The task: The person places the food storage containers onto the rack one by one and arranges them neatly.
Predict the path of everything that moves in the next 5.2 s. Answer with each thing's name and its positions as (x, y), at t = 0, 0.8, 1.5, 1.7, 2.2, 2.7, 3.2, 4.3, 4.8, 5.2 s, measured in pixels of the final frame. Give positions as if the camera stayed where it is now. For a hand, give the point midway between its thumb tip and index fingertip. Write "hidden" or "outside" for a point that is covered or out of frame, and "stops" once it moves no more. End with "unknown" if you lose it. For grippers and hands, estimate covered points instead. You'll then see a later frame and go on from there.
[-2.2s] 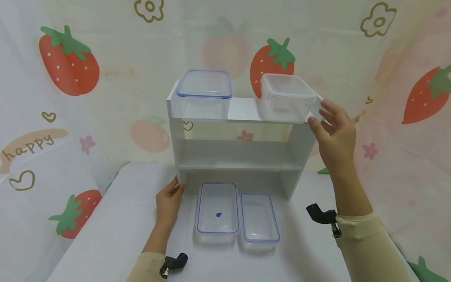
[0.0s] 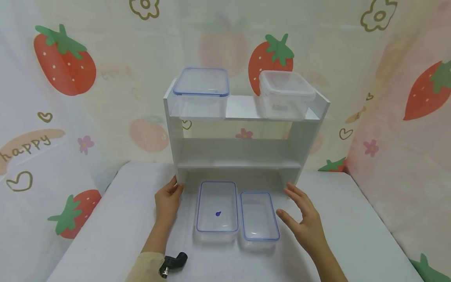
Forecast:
right hand: (274, 197) (267, 207) (261, 222) (261, 223) (260, 222) (259, 221) (260, 220) (264, 218) stops

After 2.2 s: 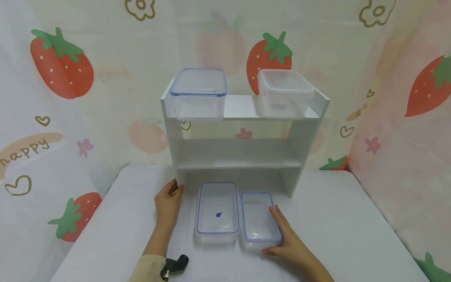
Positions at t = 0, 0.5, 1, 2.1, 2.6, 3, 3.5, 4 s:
small blue-rimmed clear container: (261, 219) (261, 219) (261, 219) (264, 214) (264, 213) (264, 212) (258, 208) (253, 197)
right hand: (261, 223) (260, 221) (260, 220) (265, 218) (265, 217) (265, 217) (262, 215) (257, 205)

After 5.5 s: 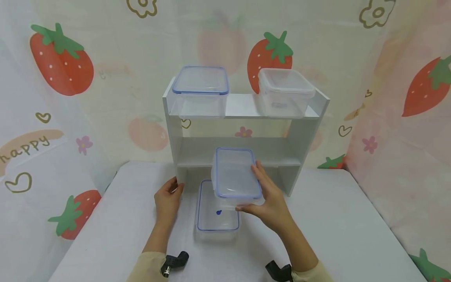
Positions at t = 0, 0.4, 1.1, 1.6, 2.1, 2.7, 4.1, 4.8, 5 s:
small blue-rimmed clear container: (236, 175) (231, 173) (223, 167) (219, 160) (214, 155) (203, 150) (200, 142) stops
right hand: (241, 184) (236, 181) (228, 172) (224, 165) (218, 159) (208, 153) (207, 144) (210, 146) (212, 148)

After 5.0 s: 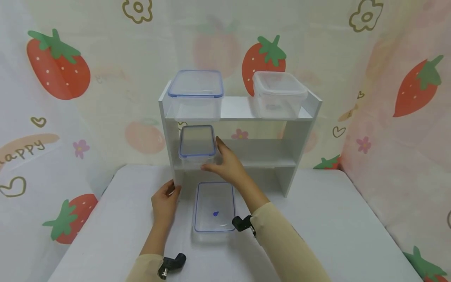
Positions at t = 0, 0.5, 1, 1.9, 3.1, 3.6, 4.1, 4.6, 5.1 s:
right hand: (208, 150) (210, 153) (210, 159) (206, 182) (213, 200) (217, 204) (219, 207) (217, 214) (217, 216)

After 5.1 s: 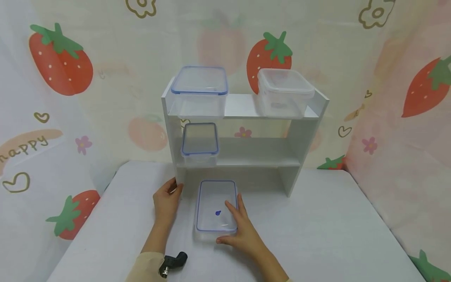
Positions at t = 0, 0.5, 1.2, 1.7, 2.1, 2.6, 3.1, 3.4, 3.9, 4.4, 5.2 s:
blue-rimmed clear container with blue lid valve: (217, 208) (217, 209) (217, 211) (223, 205) (228, 202) (234, 206) (244, 204) (254, 195) (264, 185) (271, 177) (277, 154)
right hand: (219, 215) (219, 215) (220, 217) (225, 212) (231, 210) (237, 213) (248, 212) (259, 206) (268, 196) (276, 189) (281, 165)

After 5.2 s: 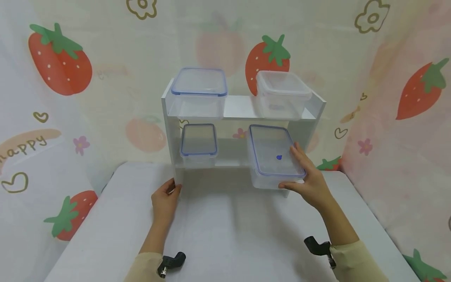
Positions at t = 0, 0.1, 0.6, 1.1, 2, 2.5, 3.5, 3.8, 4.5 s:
blue-rimmed clear container with blue lid valve: (275, 155) (275, 153) (271, 146) (270, 143) stops
right hand: (279, 165) (278, 163) (274, 153) (271, 148) (272, 146) (271, 148) (271, 147) (271, 147) (275, 151)

